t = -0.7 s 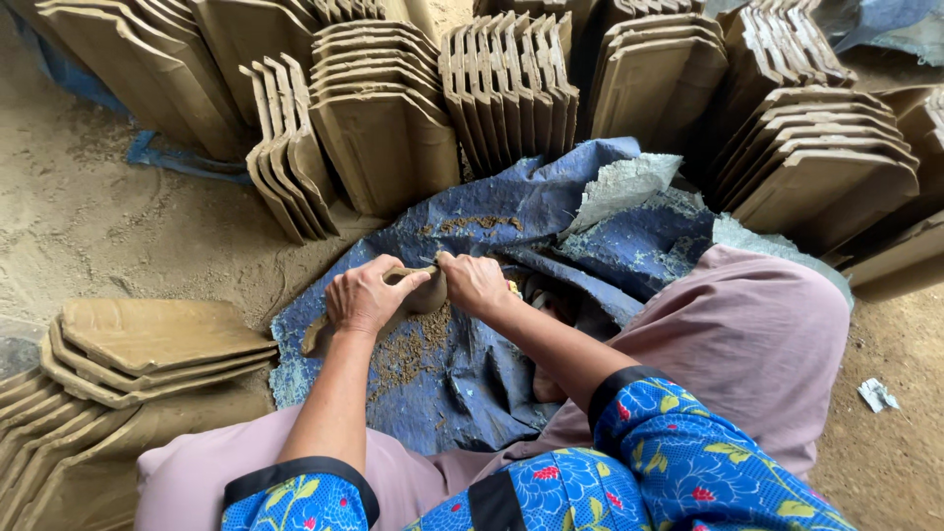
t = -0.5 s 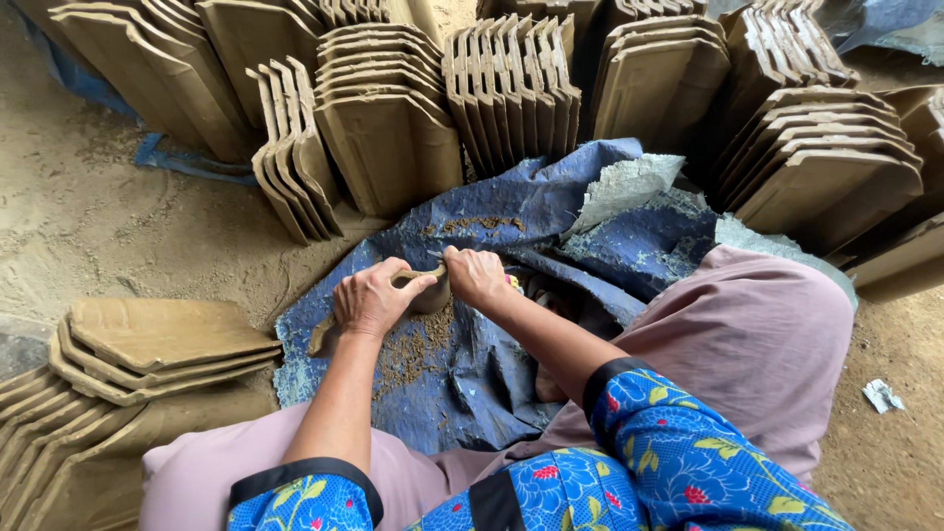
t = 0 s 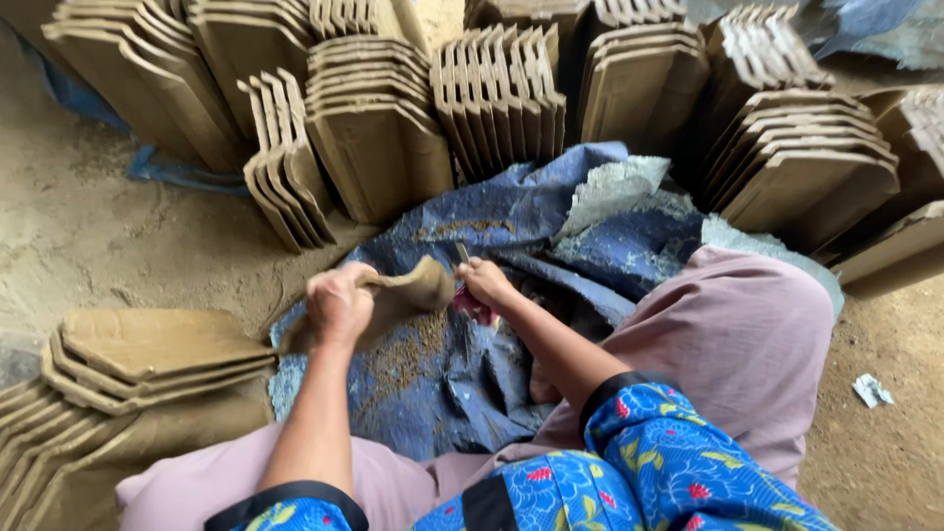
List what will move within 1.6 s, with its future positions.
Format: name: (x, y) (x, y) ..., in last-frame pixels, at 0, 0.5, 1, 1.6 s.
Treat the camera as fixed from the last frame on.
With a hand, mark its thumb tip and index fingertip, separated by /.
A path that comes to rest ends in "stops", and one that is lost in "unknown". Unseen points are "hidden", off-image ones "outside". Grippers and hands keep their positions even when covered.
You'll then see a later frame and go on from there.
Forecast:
unfired clay roof tile: (389, 299) (372, 290) (372, 293) (356, 291)
small metal trimming knife: (463, 257) (420, 276) (451, 282) (373, 281)
left hand: (367, 278)/(379, 281) (298, 292)/(328, 280) (282, 300)/(309, 284) (350, 309)/(309, 281)
right hand: (453, 273)/(446, 284) (439, 285)/(435, 284) (463, 287)/(462, 287) (392, 282)/(395, 289)

